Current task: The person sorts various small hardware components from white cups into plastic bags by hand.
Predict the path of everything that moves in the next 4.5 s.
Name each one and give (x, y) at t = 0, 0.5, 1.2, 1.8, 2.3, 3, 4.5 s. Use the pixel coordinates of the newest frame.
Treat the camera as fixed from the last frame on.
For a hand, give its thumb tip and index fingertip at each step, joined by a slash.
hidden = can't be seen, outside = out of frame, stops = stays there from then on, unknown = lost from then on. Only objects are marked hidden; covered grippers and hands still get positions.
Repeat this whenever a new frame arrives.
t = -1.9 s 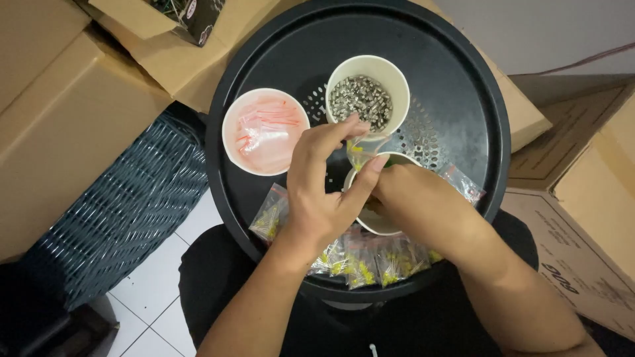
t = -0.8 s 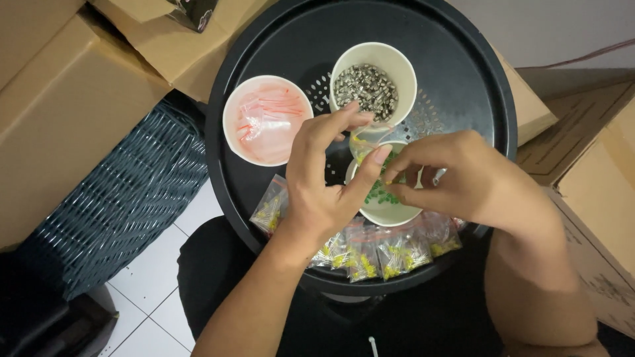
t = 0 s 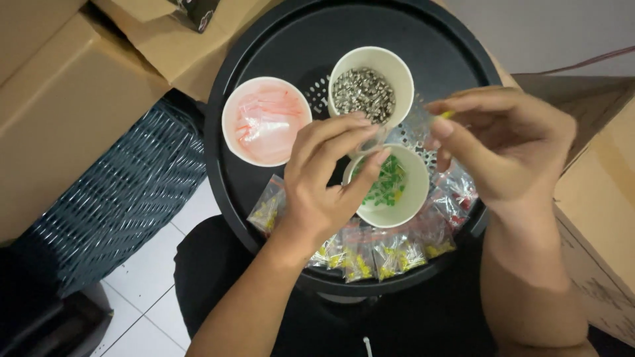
clear zip bag with yellow LEDs: (371, 144) (371, 147) (371, 145) (357, 137) (356, 138) (359, 139) (357, 132)
yellow LED: (446, 115) (408, 138) hidden hidden hidden hidden hidden
left hand: (381, 149)/(374, 127) (391, 158)/(365, 123) (385, 158)/(365, 121) (373, 145)/(348, 119) (370, 145)/(348, 115) (376, 144)/(353, 113) (373, 141)/(349, 108)
right hand: (432, 123)/(442, 110) (399, 146)/(414, 128) (392, 144)/(407, 117) (400, 179)/(421, 202) (376, 176)/(394, 185) (386, 183)/(391, 191) (414, 152)/(409, 131)

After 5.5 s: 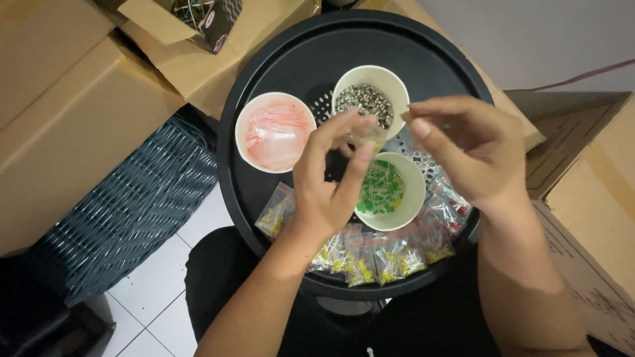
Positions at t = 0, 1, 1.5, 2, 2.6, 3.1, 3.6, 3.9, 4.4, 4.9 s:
clear zip bag with yellow LEDs: (366, 137) (369, 117) (369, 115) (369, 118) (369, 122) (377, 124) (385, 126) (385, 130) (388, 131) (402, 121)
left hand: (369, 148)/(356, 111) (367, 141)/(367, 137) (378, 139)/(366, 136) (381, 140)/(366, 134) (385, 148)/(366, 155) (381, 139)/(375, 138) (383, 146)/(386, 139) (391, 149)/(381, 140) (392, 151)/(381, 143) (387, 148)/(380, 131)
right hand: (415, 128)/(412, 110) (389, 148)/(382, 130) (385, 143)/(383, 131) (388, 141)/(381, 130) (386, 140)/(379, 127) (389, 142)/(389, 131) (389, 135)/(391, 131) (389, 140)/(393, 135) (387, 143)/(390, 135) (405, 131)/(409, 118)

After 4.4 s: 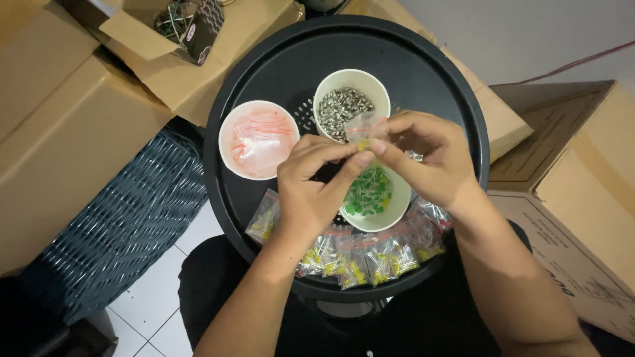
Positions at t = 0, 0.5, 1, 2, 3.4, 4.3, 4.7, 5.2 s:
clear zip bag with yellow LEDs: (365, 134) (379, 123) (381, 115) (375, 128) (374, 139) stops
left hand: (370, 153)/(359, 146) (366, 150)/(357, 134) (354, 150)/(343, 115) (355, 162)/(332, 122) (359, 155)/(360, 145) (360, 163)/(359, 146) (365, 168)/(359, 143) (364, 166)/(357, 139)
right hand: (366, 146)/(368, 137) (383, 132)/(387, 119) (381, 131)/(382, 117) (376, 142)/(378, 127) (363, 151)/(369, 134) (375, 145)/(375, 131) (376, 142)/(377, 127) (379, 154)/(373, 124)

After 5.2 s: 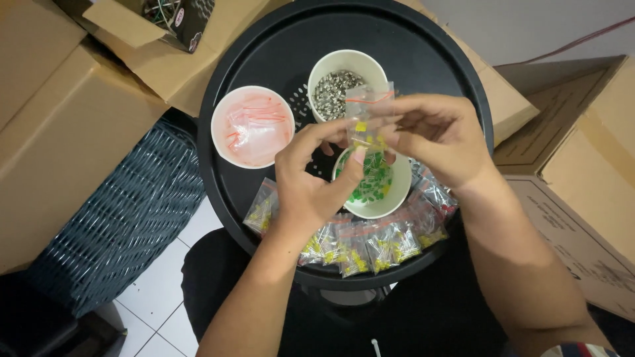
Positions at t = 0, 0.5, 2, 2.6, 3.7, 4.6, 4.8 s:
clear zip bag with yellow LEDs: (369, 119) (364, 124) (360, 133) (361, 135) (374, 154) (424, 179) (435, 188)
left hand: (362, 150)/(354, 121) (362, 142)/(346, 127) (363, 143)/(339, 99) (382, 161)/(353, 102) (380, 154)/(373, 138) (452, 192)/(433, 164) (458, 202)/(438, 167)
right hand: (378, 137)/(372, 106) (367, 158)/(366, 115) (373, 146)/(362, 129) (379, 144)/(364, 127) (389, 143)/(392, 138) (437, 170)/(443, 155) (454, 180)/(457, 180)

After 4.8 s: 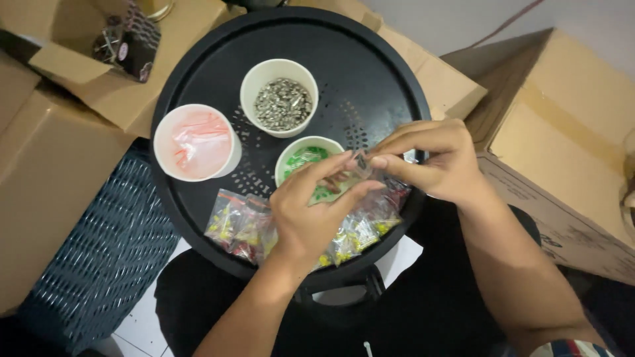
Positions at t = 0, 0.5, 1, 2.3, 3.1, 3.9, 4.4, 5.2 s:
clear zip bag with yellow LEDs: (353, 173) (401, 184) (410, 185) hidden hidden hidden hidden (392, 192)
empty clear zip bag: hidden hidden hidden hidden hidden (201, 143) (260, 129) (311, 127)
left hand: (378, 183)/(350, 153) (403, 198)/(386, 168) (396, 201)/(389, 184) (222, 150)/(218, 150) (208, 142)/(218, 149) (209, 155)/(196, 165) (249, 143)/(250, 123) (301, 133)/(307, 121)
right hand: (369, 162)/(372, 163) (410, 172)/(412, 175) (407, 176)/(404, 180) (279, 162)/(275, 151) (262, 162)/(260, 157) (259, 165)/(257, 156) (269, 132)/(258, 110) (322, 128)/(312, 122)

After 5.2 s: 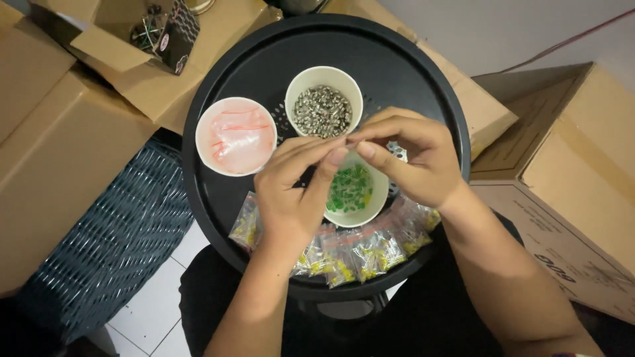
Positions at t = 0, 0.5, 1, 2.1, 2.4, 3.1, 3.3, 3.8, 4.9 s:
empty clear zip bag: (350, 145) (340, 152) (344, 157) (348, 163) (352, 163) (321, 166) (319, 164) (313, 159) (314, 158)
left hand: (341, 152)/(346, 138) (356, 165)/(335, 143) (358, 163)/(341, 164) (377, 184)/(346, 126) (354, 163)/(344, 138) (354, 179)/(327, 142) (350, 174)/(324, 140) (343, 173)/(316, 137) (342, 170)/(316, 135)
right hand: (361, 147)/(350, 139) (347, 149)/(341, 133) (348, 150)/(349, 139) (355, 166)/(364, 152) (361, 172)/(371, 157) (349, 185)/(348, 173) (359, 182)/(382, 190) (382, 182)/(376, 196) (366, 194)/(379, 197)

